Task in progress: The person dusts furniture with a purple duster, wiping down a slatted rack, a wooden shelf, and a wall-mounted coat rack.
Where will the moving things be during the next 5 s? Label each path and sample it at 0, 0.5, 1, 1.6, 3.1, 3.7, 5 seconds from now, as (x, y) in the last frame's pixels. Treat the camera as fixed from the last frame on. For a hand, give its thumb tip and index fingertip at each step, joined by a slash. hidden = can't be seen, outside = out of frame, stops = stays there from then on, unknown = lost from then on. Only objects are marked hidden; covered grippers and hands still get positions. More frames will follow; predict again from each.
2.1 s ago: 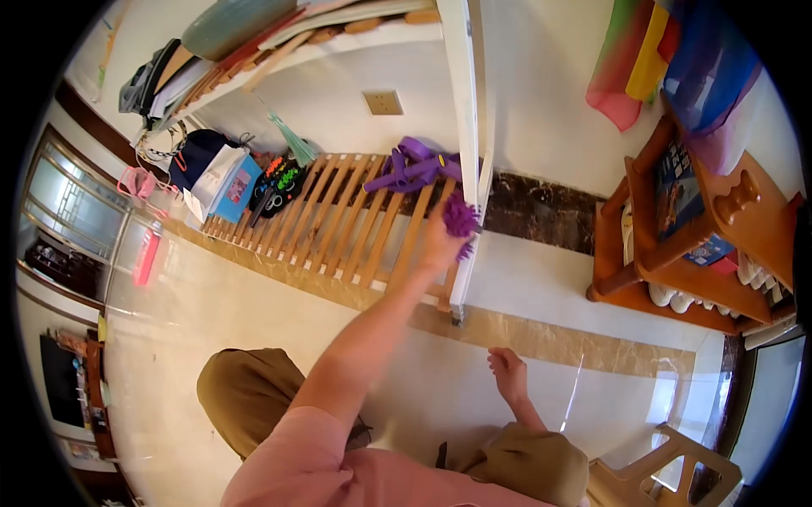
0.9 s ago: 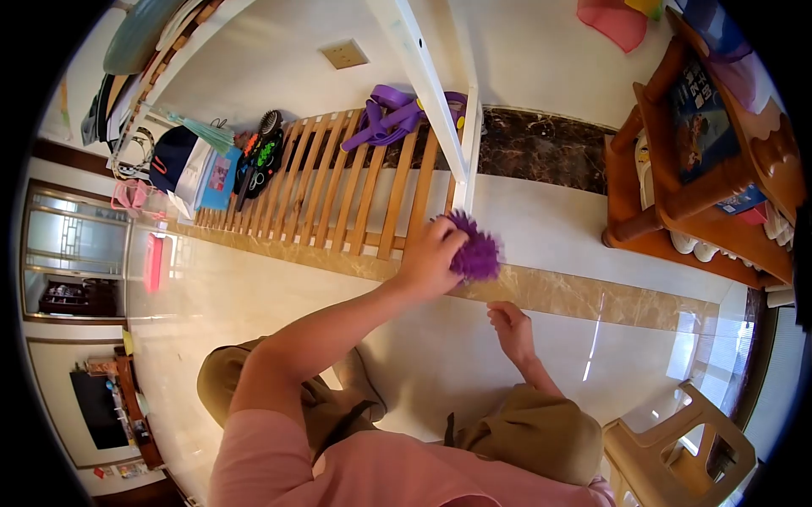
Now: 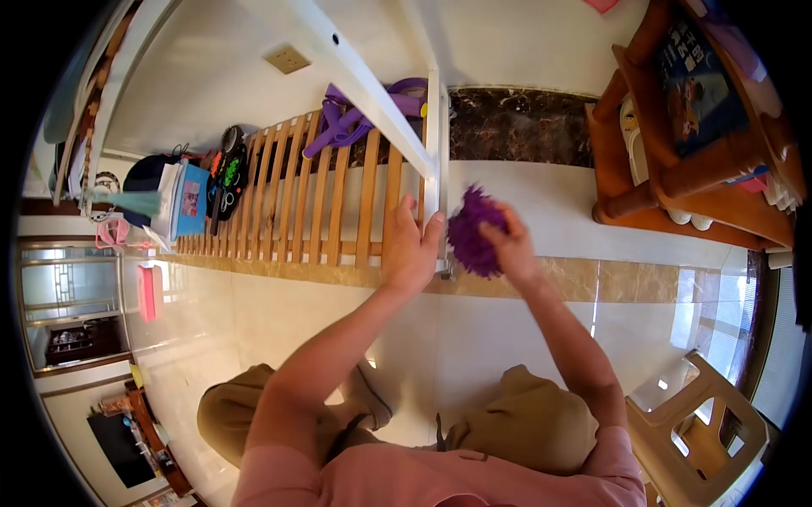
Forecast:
purple fluffy duster: (475, 233) (461, 125) (448, 121) (451, 116) (628, 63) (610, 147) (718, 437)
left hand: (440, 218)/(407, 196) (442, 219)/(423, 206) (441, 216)/(421, 199) (441, 220)/(422, 203) (442, 217)/(421, 197) (441, 215)/(419, 198) outside
right hand: (480, 224)/(481, 205) (463, 111)/(470, 101) (444, 124)/(449, 106) (447, 115)/(447, 101) (625, 91)/(630, 68) (609, 156)/(614, 123) (726, 434)/(727, 410)

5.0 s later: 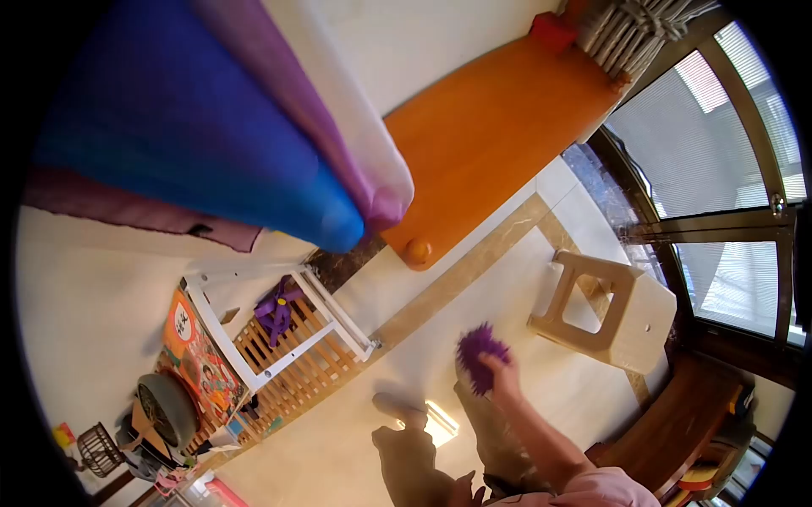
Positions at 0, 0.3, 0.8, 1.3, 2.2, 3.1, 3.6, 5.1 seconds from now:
purple fluffy duster: (481, 356) (487, 175) (492, 135) (437, 161) (410, 140) (401, 154) hidden (502, 55)
left hand: (476, 479)/(465, 466) (487, 471)/(480, 460) (488, 444)/(488, 433) (591, 379)/(584, 376) (596, 365)/(595, 360) (530, 258)/(529, 256) (520, 262)/(520, 258) (484, 157)/(455, 149)
right hand: (481, 355)/(485, 342) (479, 199)/(481, 178) (489, 161)/(482, 142) (451, 180)/(441, 174) (421, 160)/(407, 151) (418, 166)/(403, 159) (405, 214)/(389, 213) (509, 68)/(506, 58)

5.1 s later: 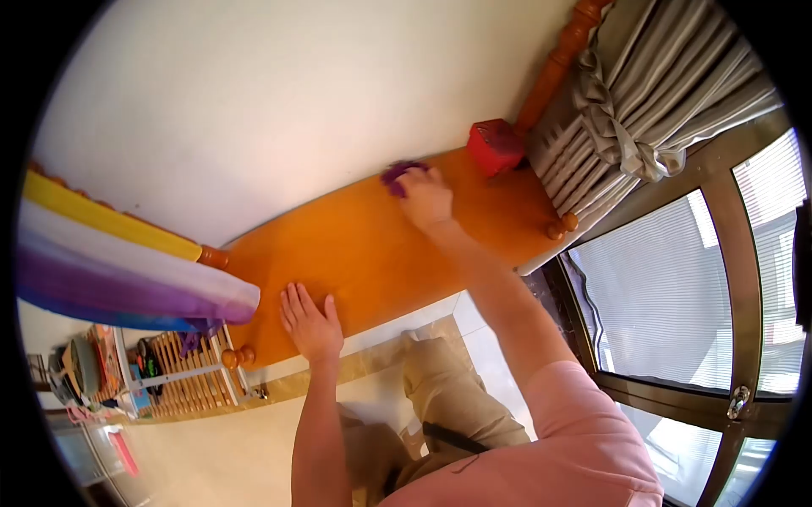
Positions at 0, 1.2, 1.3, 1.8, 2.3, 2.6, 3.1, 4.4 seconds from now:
purple fluffy duster: (405, 177) (519, 180) (526, 164) (507, 197) (471, 185) (504, 192) (510, 235) (423, 270)
right hand: (408, 194)/(409, 181) (510, 193)/(522, 166) (517, 173)/(538, 152) (505, 212)/(512, 190) (470, 201)/(481, 173) (502, 208)/(511, 185) (516, 253)/(520, 230) (436, 281)/(424, 262)

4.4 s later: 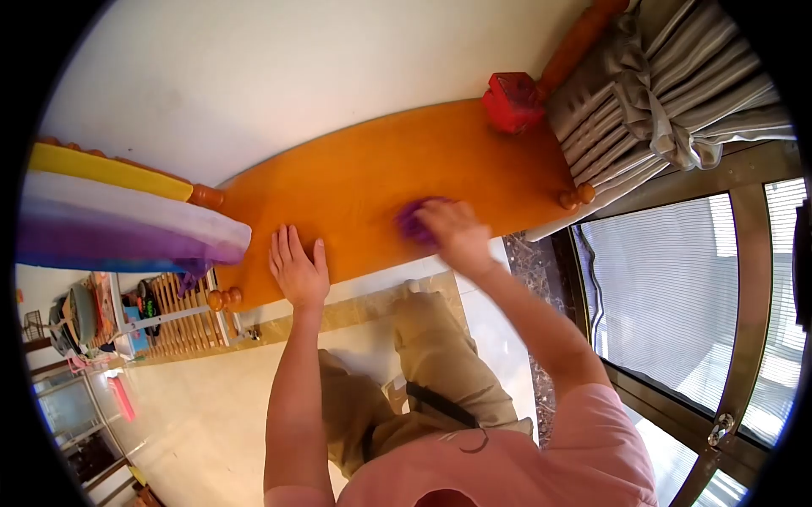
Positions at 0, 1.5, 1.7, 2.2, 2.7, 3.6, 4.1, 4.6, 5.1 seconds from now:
purple fluffy duster: (420, 221) (485, 212) (426, 214) (343, 256) (287, 245) (285, 316) (292, 307) (305, 303) (354, 289)
left hand: (317, 243)/(291, 228) (318, 424)/(301, 409) (328, 411)/(316, 397) (332, 399)/(324, 384) (336, 397)/(328, 384) (249, 373)/(254, 368) (243, 361)/(248, 354) unknown
right hand: (434, 234)/(422, 212) (487, 228)/(492, 204) (431, 227)/(436, 202) (360, 268)/(345, 245) (299, 257)/(291, 238) (273, 309)/(277, 290) (278, 295)/(283, 274) (288, 295)/(288, 275) (345, 288)/(342, 266)

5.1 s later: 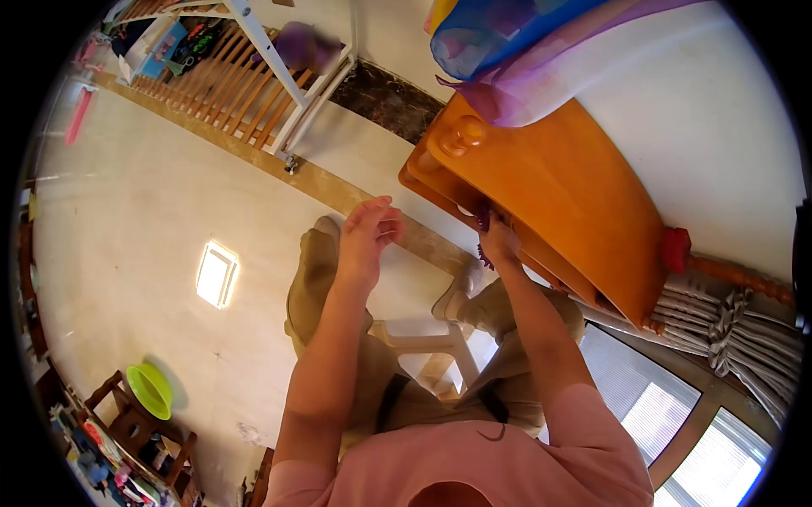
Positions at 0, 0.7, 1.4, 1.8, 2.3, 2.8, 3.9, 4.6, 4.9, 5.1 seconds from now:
purple fluffy duster: (485, 236) (466, 203) (508, 247) (501, 261) (613, 256) (582, 232) (545, 129) (617, 275) (643, 284) (630, 282)
left hand: (381, 203)/(389, 202) (385, 203)/(394, 200) (388, 206)/(396, 204) (399, 204)/(404, 202) (419, 272)/(419, 264) (453, 368)/(456, 365) (354, 334)/(344, 315) (453, 391)/(458, 377) (463, 401)/(458, 387) (465, 398)/(458, 385)
right hand: (479, 228)/(491, 209) (470, 211)/(472, 181) (510, 228)/(522, 224) (500, 255)/(509, 246) (623, 261)/(634, 246) (570, 256)/(586, 234) (521, 147)/(530, 125) (605, 292)/(621, 279) (630, 292)/(643, 283) (620, 297)/(634, 285)

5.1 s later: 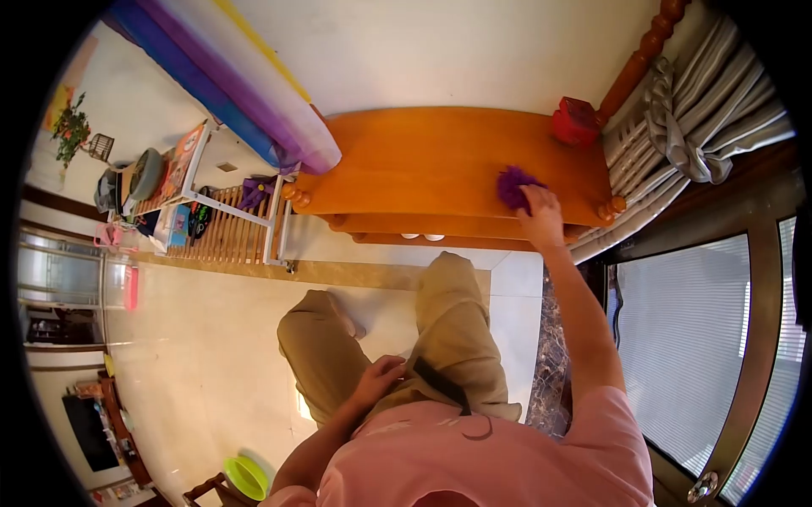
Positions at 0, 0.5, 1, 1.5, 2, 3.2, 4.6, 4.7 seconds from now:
purple fluffy duster: (516, 188) (523, 185) (489, 186) (482, 156) (391, 135) (334, 127) (487, 174) (505, 186)
left hand: (401, 367)/(403, 361) (436, 344)/(432, 337) (444, 327)/(444, 315) (369, 155)/(347, 141) (333, 159)/(307, 150) (328, 158)/(308, 152) (398, 267)/(381, 244) (388, 287)/(372, 261)
right hand: (521, 208)/(522, 187) (528, 205)/(529, 183) (499, 206)/(496, 184) (486, 177)/(485, 157) (398, 150)/(393, 131) (342, 140)/(340, 123) (500, 195)/(503, 174) (510, 206)/(511, 185)

